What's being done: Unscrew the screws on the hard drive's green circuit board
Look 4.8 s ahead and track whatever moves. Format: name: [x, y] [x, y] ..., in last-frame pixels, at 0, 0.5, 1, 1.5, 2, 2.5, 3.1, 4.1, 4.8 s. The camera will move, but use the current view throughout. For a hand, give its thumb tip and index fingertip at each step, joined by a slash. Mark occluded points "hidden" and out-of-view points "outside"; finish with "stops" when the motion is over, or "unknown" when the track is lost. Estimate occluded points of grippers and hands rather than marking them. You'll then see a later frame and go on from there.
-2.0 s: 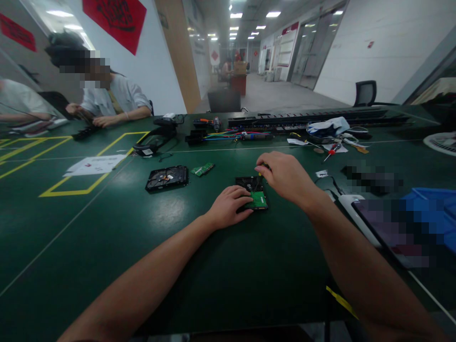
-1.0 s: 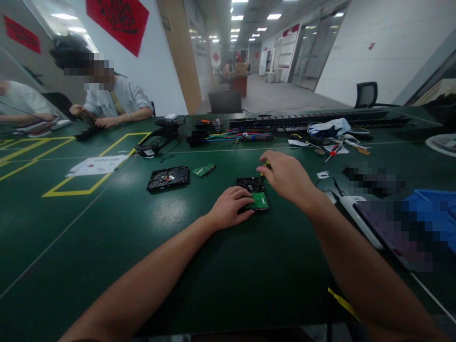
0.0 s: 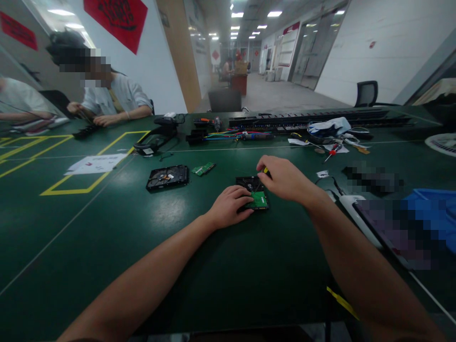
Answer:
left hand: [252, 211]/[255, 201] [252, 211]/[255, 201] [252, 210]/[254, 201] [252, 211]/[255, 201] [252, 211]/[254, 201] [253, 211]/[254, 201] [253, 211]/[254, 202] [244, 197]/[250, 195] [251, 203]/[249, 201]
right hand: [262, 173]/[259, 172] [259, 171]/[260, 164] [262, 172]/[259, 163] [257, 169]/[262, 166] [259, 173]/[257, 167] [262, 175]/[256, 166] [260, 173]/[257, 166] [261, 174]/[259, 163] [258, 171]/[261, 166]

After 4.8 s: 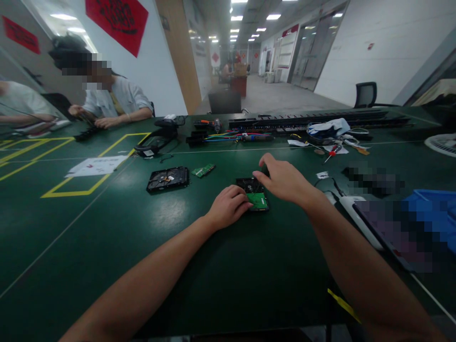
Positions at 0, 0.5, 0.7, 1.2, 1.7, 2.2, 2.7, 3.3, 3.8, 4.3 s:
left hand: [251, 205]/[248, 202] [255, 216]/[253, 204] [253, 214]/[253, 204] stops
right hand: [257, 172]/[261, 167] [260, 172]/[259, 165] [261, 173]/[258, 165] [262, 174]/[257, 166] [259, 173]/[259, 166] [259, 173]/[257, 162] [256, 166]/[251, 164] [257, 168]/[260, 166] [256, 165]/[257, 163] [260, 165]/[261, 165]

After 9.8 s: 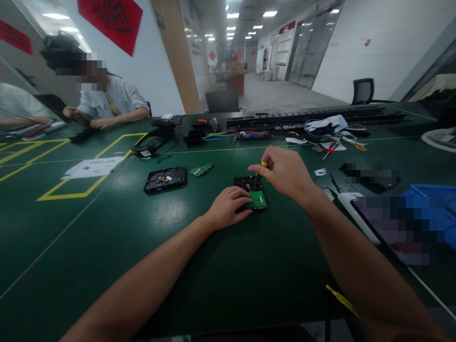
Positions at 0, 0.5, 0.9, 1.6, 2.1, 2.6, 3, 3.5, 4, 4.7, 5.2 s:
right hand: [251, 166]/[262, 166] [256, 166]/[254, 164] [260, 164]/[251, 163] [253, 167]/[257, 164] [255, 164]/[253, 166] [261, 163]/[253, 162] [260, 167]/[251, 166] [256, 166]/[257, 164] [253, 167]/[258, 165] [256, 163]/[256, 162] [258, 164]/[255, 163]

